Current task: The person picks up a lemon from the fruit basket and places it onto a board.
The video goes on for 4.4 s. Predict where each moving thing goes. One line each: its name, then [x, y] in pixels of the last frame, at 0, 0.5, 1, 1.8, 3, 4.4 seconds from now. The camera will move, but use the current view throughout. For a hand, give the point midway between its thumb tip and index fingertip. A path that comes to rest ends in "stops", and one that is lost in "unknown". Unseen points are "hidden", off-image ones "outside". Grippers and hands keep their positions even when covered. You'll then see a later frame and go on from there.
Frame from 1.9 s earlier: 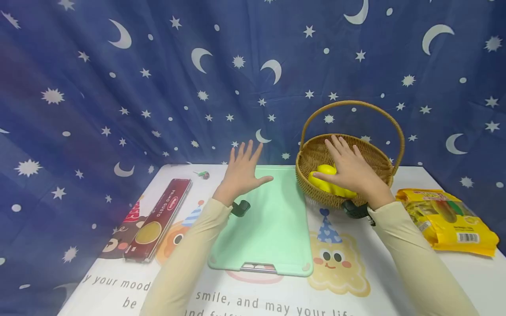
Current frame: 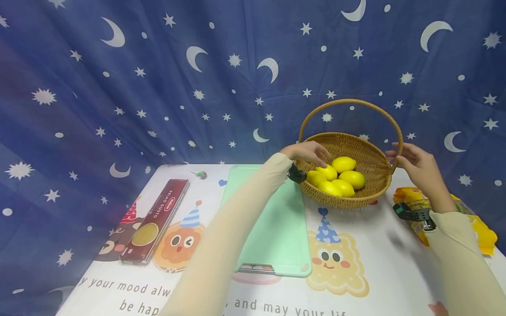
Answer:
yellow lemon: [330, 189] [330, 189] [330, 189] [333, 189] [335, 188] [329, 177]
left hand: [329, 162] [334, 175] [332, 183] [332, 186] [339, 189] [331, 176]

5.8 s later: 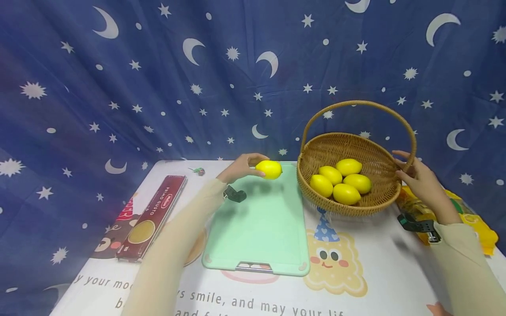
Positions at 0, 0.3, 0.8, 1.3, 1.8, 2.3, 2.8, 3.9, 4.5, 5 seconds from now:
yellow lemon: [269, 169] [268, 176] [270, 177] [270, 177] [272, 175] [276, 172] [278, 177] [264, 170] [245, 171] [244, 175]
left hand: [268, 168] [267, 174] [268, 175] [268, 175] [269, 173] [274, 170] [271, 168] [263, 169] [244, 170] [245, 174]
right hand: [393, 160] [394, 162] [393, 164] [394, 165] [393, 165] [395, 162] [403, 154] stops

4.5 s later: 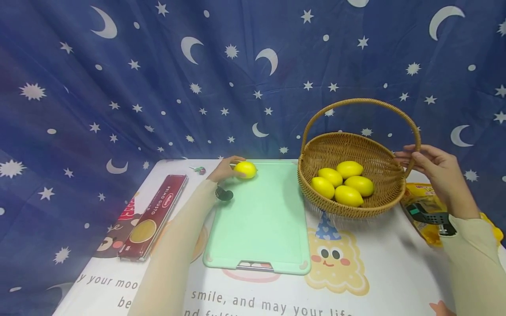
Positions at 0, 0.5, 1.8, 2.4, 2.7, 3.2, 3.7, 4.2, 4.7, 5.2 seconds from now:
left hand: [245, 168] [246, 172] [243, 172] [244, 168] [254, 157] [305, 161] [340, 168] [350, 182] [350, 190] [350, 197]

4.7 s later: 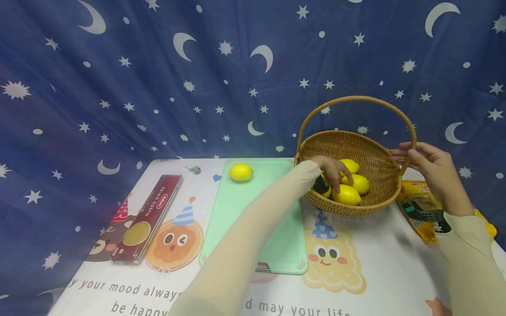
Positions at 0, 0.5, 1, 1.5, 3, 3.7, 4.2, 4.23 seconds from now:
yellow lemon: [346, 195] [351, 198] [354, 198] [358, 196] [362, 181] [360, 163] [356, 154] [355, 154]
left hand: [346, 188] [347, 196] [350, 197] [356, 194] [359, 178] [356, 159] [351, 150] [350, 150]

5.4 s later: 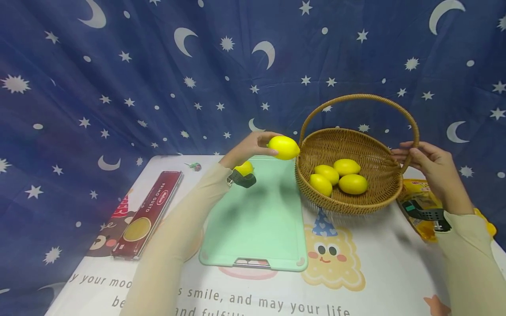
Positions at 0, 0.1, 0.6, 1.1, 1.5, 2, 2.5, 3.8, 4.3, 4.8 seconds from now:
yellow lemon: [284, 147] [279, 147] [275, 156] [276, 162] [276, 167] stops
left hand: [281, 146] [277, 145] [274, 155] [275, 162] [275, 166] [272, 166] [269, 166] [272, 164] [271, 158] [284, 151]

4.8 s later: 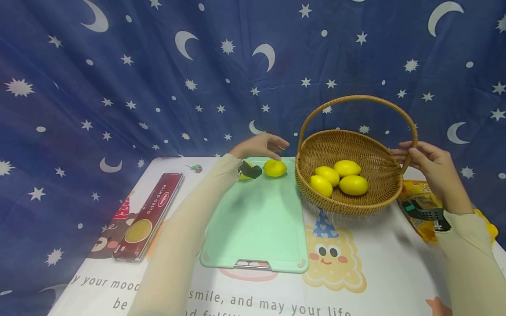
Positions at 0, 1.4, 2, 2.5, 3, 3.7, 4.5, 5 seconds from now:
yellow lemon: [321, 185] [321, 185] [321, 185] [325, 191] [330, 192] [342, 193] [357, 196] [358, 196]
left hand: [284, 152] [334, 165] [329, 176] [331, 188] [332, 190] [335, 189] [355, 186] [352, 189]

